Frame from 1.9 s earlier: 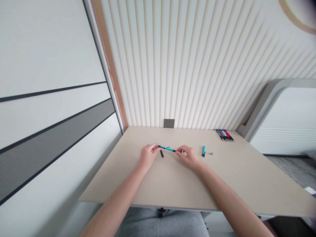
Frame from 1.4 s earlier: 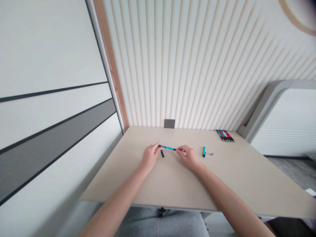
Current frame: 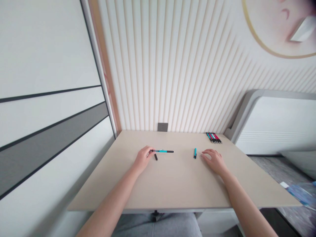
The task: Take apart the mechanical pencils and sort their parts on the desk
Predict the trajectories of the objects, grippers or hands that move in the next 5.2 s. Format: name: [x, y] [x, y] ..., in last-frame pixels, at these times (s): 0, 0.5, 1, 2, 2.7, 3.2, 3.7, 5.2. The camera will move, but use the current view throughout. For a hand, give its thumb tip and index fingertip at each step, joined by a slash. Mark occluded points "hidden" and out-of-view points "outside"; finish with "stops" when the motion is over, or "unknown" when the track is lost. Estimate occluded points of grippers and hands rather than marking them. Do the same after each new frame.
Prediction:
small metal pencil tip: [191, 153] [183, 152] [175, 150] [175, 152] [176, 153] hidden hidden hidden
left hand: [155, 152]/[155, 152] [155, 152]/[155, 152] [154, 151]/[154, 151] [155, 153]/[156, 153] [156, 154]/[157, 153] [156, 149]/[154, 143] [163, 157]/[157, 142] [156, 149]/[156, 150]
right hand: [204, 156]/[202, 154] [195, 152]/[194, 152] [176, 150]/[175, 150] [176, 152]/[175, 151] [177, 153]/[176, 155] [171, 161]/[171, 167] [164, 167]/[168, 174] [177, 152]/[174, 152]

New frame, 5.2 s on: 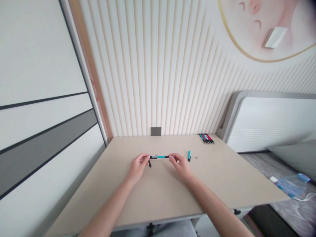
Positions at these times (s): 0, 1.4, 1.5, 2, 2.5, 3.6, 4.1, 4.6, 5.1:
teal and black mechanical pencil: [161, 157] [201, 137] [201, 137] [200, 137] [200, 141] stops
left hand: [149, 157]/[150, 157] [151, 164]/[153, 166] [149, 162]/[150, 164] [131, 157]/[133, 155] [135, 161]/[138, 158] [137, 163]/[140, 160] [138, 163]/[140, 161] [140, 162]/[144, 158] [150, 168]/[152, 168]
right hand: [170, 157]/[168, 158] [205, 143]/[204, 145] [205, 143]/[203, 144] [202, 139]/[202, 141] [158, 157]/[157, 157] [166, 157]/[164, 159] stops

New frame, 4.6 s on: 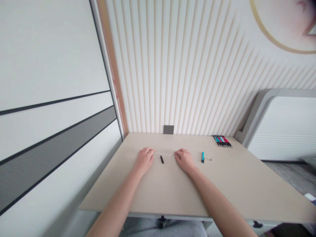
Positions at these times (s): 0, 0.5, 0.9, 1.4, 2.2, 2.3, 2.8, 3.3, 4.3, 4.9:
black pencil upper barrel: [162, 159] [163, 160] [165, 160] [162, 155] [163, 158] [163, 156] [160, 153] [163, 158] [164, 158] [162, 161]
thin white inner tube: [164, 154] [166, 154] [167, 155] [168, 155] [167, 155] [168, 155] [166, 154] [172, 146] [170, 150] [169, 159]
left hand: [153, 156]/[157, 153] [162, 163]/[164, 163] [164, 161]/[167, 161] [161, 157]/[165, 154] [164, 159]/[166, 157] [163, 158]/[165, 157] [160, 155]/[161, 151] [163, 160]/[165, 154] [164, 160]/[166, 158] [162, 163]/[165, 162]
right hand: [176, 155]/[174, 154] [177, 155]/[175, 156] [177, 153]/[174, 153] [169, 156]/[166, 156] [168, 157]/[165, 154] [169, 156]/[166, 150] [169, 155]/[168, 157] [177, 150]/[174, 149] [170, 152]/[169, 146] [205, 153]/[203, 153]

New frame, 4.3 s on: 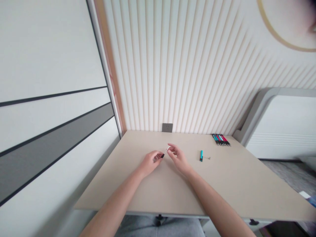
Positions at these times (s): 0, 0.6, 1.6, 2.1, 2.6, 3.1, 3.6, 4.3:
teal pencil barrel with black grip: [201, 156] hidden [179, 146] [174, 148] [167, 156] [167, 157] [168, 153] [176, 147]
thin white inner tube: [168, 149] [167, 158] stops
left hand: [162, 158]/[164, 156] [160, 161]/[163, 160] [149, 155]/[153, 151] [153, 153]/[154, 155] [160, 156]/[160, 157] [161, 157]/[162, 156] [161, 157]/[161, 152] [158, 158]/[160, 158]
right hand: [168, 151]/[167, 144] [203, 152]/[201, 152] [180, 145]/[178, 142] [174, 151]/[172, 149] [170, 158]/[165, 155] [169, 160]/[164, 157] [169, 155]/[165, 153] [176, 149]/[175, 146]

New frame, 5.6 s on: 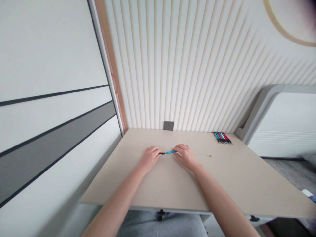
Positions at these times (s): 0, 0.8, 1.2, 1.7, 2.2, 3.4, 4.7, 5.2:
right hand: [174, 153]/[172, 151] [173, 155]/[171, 154] [173, 154]/[171, 154] [174, 153]/[172, 158] [173, 155]/[173, 160] [173, 153]/[172, 156] [173, 153]/[173, 156] [173, 153]/[172, 153]

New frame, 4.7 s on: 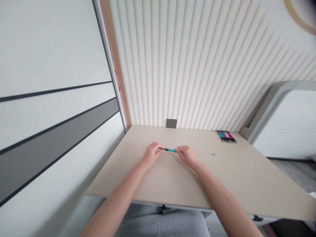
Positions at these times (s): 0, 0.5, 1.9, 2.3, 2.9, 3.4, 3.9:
teal pencil barrel with black grip: [174, 151] [174, 149] [167, 147] [169, 150] [170, 153] stops
small metal pencil tip: [214, 154] [214, 154] hidden hidden [179, 152] [178, 156] [178, 155]
left hand: [164, 150]/[164, 150] [164, 149]/[164, 150] [165, 150]/[166, 150] [165, 152]/[164, 152] [167, 154]/[166, 155] stops
right hand: [176, 150]/[175, 153] [176, 150]/[174, 150] [210, 147]/[212, 147] [210, 151]/[208, 151] [181, 153]/[180, 152] [179, 156]/[177, 155] [178, 156]/[175, 156]

